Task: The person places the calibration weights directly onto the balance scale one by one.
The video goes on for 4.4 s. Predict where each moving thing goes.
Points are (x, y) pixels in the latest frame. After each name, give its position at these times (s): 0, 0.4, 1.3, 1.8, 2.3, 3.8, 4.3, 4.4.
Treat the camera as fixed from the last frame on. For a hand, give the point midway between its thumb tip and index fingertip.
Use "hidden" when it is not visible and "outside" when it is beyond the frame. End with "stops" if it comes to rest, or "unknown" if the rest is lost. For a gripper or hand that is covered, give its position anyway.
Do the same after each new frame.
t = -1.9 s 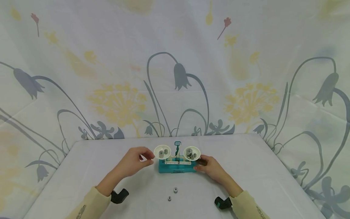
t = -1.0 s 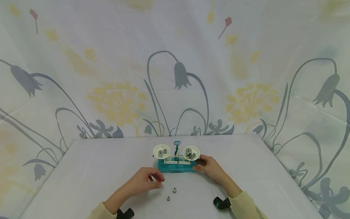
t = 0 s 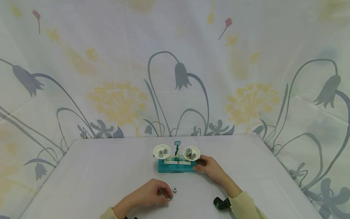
small silver calibration weight: (169, 198) (169, 199) (169, 198) (169, 196) (169, 194) (159, 179) (155, 173) (154, 171)
left hand: (172, 198) (172, 198) (172, 198) (172, 195) (170, 193) (162, 178) (158, 171) (157, 170)

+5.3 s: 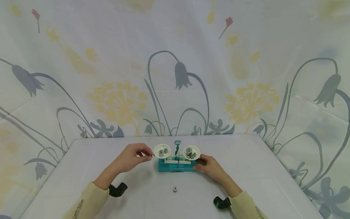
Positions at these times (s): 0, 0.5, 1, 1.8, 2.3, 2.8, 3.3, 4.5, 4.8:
small silver calibration weight: (151, 157) (154, 153) (158, 152) (162, 153) stops
left hand: (154, 156) (157, 152) (160, 152) (164, 153) (165, 153) (164, 152) (163, 152) (163, 160) (167, 166)

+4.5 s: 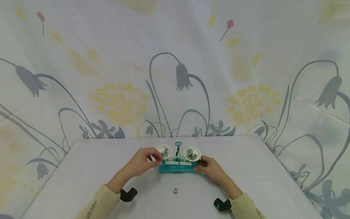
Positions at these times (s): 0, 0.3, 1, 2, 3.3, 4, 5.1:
left hand: (164, 161) (168, 167) (175, 178) (181, 188) stops

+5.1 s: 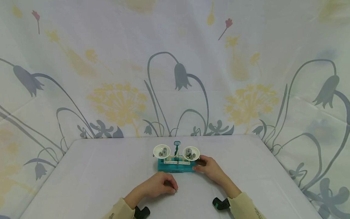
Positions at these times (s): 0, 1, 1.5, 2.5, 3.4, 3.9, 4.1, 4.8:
small silver calibration weight: (175, 190) (173, 187) (170, 182) (161, 175) (153, 164) (153, 158) (153, 157) (156, 153)
left hand: (177, 189) (175, 186) (172, 182) (163, 174) (156, 164) (156, 158) (156, 156) (158, 152)

